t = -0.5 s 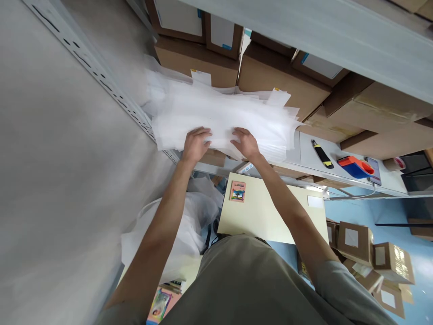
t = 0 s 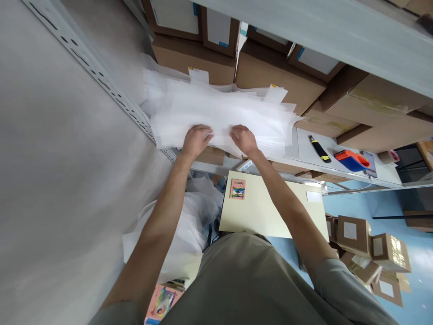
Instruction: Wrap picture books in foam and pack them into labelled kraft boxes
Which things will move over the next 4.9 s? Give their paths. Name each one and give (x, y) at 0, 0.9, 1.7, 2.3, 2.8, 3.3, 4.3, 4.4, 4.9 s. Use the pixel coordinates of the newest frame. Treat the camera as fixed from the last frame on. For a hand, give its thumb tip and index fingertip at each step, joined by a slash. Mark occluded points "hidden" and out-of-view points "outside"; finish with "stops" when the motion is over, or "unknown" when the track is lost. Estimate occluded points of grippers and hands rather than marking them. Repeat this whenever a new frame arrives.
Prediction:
white foam sheet: (222, 118) (221, 120) (222, 123) (276, 180) (280, 204) (280, 208) (275, 205) stops
left hand: (212, 135)/(215, 133) (213, 131)/(216, 133) (217, 136)/(221, 134) (260, 196)/(262, 198) (264, 215)/(268, 215) (266, 218)/(266, 218) (258, 209)/(258, 201) (253, 204)/(252, 196) (232, 193)/(231, 192)
right hand: (233, 134)/(229, 136) (230, 131)/(228, 131) (275, 144)/(269, 133) (293, 201)/(288, 203) (293, 219)/(285, 217) (294, 223)/(287, 219) (280, 213)/(286, 201) (270, 211)/(275, 199) (239, 207)/(240, 195)

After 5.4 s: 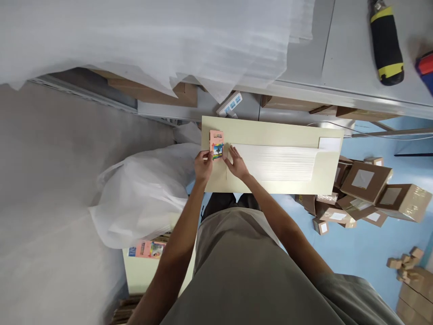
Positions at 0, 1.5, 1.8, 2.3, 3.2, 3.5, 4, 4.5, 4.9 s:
small pink picture book: (216, 144) (286, 161) (286, 161) (285, 158) (285, 160) (285, 162) (282, 162) (271, 161) (272, 164)
white foam sheet: (267, 162) (266, 158) (270, 158) (262, 160) (262, 158) (263, 157) (260, 158) (257, 158) (256, 158)
left hand: (211, 151)/(212, 153) (281, 167)/(280, 167) (280, 167)/(281, 167) (283, 165)/(281, 165) (289, 171)/(285, 166) (287, 171)/(284, 166) (284, 174)/(281, 170) (272, 173)/(277, 180) (278, 171)/(267, 165)
right hand: (222, 157)/(226, 146) (308, 166)/(307, 170) (309, 167)/(307, 170) (287, 169)/(282, 170) (294, 154)/(293, 154) (295, 153)/(293, 145) (286, 155)/(285, 152) (273, 147)/(274, 146) (273, 160)/(265, 156)

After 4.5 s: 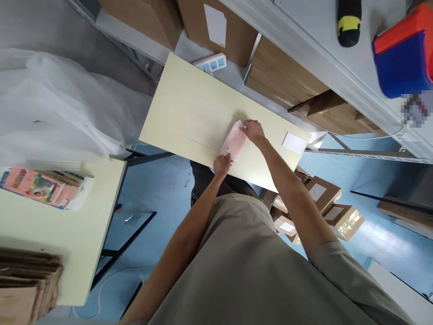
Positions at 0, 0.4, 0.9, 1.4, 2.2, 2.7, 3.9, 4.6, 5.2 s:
small pink picture book: (234, 143) (233, 144) (235, 144) (230, 138) (216, 134) (220, 128) (211, 126) (192, 119) (158, 79)
white foam sheet: (220, 135) (218, 132) (221, 132) (221, 132) (209, 128) (216, 125) (206, 123) (192, 119) (158, 79)
left hand: (229, 154)/(232, 163) (234, 151)/(226, 142) (239, 159)/(230, 141) (228, 154)/(226, 149) (206, 141)/(206, 137) (223, 145)/(213, 127) (190, 125)/(199, 122) (184, 120)/(186, 116) (149, 74)/(150, 80)
right hand: (240, 128)/(241, 128) (234, 139)/(228, 132) (240, 150)/(229, 137) (242, 132)/(234, 130) (223, 129)/(215, 117) (227, 136)/(229, 131) (209, 132)/(212, 131) (196, 129)/(199, 127) (165, 87)/(172, 86)

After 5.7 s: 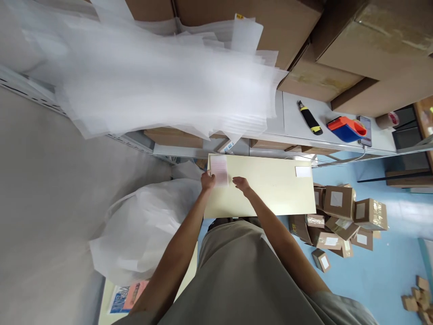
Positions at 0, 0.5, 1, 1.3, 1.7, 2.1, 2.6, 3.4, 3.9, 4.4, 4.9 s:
labelled kraft box: hidden hidden outside outside outside outside outside outside (246, 297) (277, 236) (279, 192)
left hand: (213, 175)/(213, 171) (223, 195)/(223, 189) (219, 278)/(221, 275) (208, 320)/(210, 317) outside outside outside outside outside/(202, 320) (260, 242)/(250, 235) (268, 193)/(262, 189)
right hand: (231, 180)/(232, 179) (238, 197)/(239, 196) (228, 247)/(231, 241) (224, 279)/(225, 270) outside outside outside outside/(235, 323) (283, 294)/(271, 272) (312, 233)/(304, 224) (300, 201)/(298, 190)

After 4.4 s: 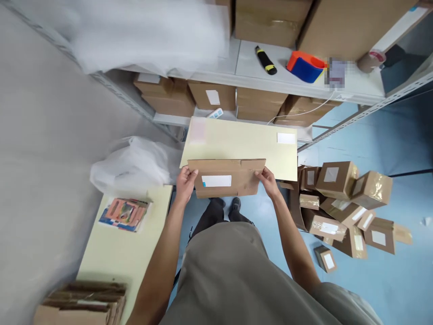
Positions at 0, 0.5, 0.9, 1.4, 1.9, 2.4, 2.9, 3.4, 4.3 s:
labelled kraft box: (227, 178) (237, 138) (238, 133) (245, 129) stops
left hand: (198, 169)/(195, 167) (217, 132)/(215, 132) (213, 130)/(217, 131) (224, 127)/(224, 130) (226, 132)/(221, 131) (226, 133)/(224, 130) (235, 135)/(233, 133) (234, 138)/(230, 136) (235, 133)/(228, 138)
right hand: (256, 172)/(254, 168) (256, 148)/(260, 142) (256, 138)/(256, 136) (267, 129)/(262, 131) (262, 117)/(262, 118) (257, 111)/(259, 122) (260, 115)/(260, 124) (262, 115)/(259, 123) (259, 125)/(256, 128)

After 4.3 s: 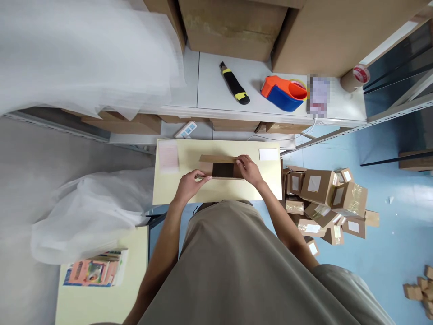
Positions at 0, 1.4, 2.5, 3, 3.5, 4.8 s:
orange and blue tape dispenser: (284, 93) (284, 93) (284, 92) (244, 157) (220, 178) (208, 170)
left hand: (211, 175)/(204, 178) (208, 167)/(204, 167) (274, 120)/(275, 115) (241, 172)/(237, 171) (199, 165)/(204, 164) (200, 166)/(202, 171)
right hand: (238, 160)/(235, 161) (245, 167)/(243, 165) (279, 97)/(278, 91) (239, 170)/(244, 163) (215, 189)/(226, 180) (191, 170)/(215, 174)

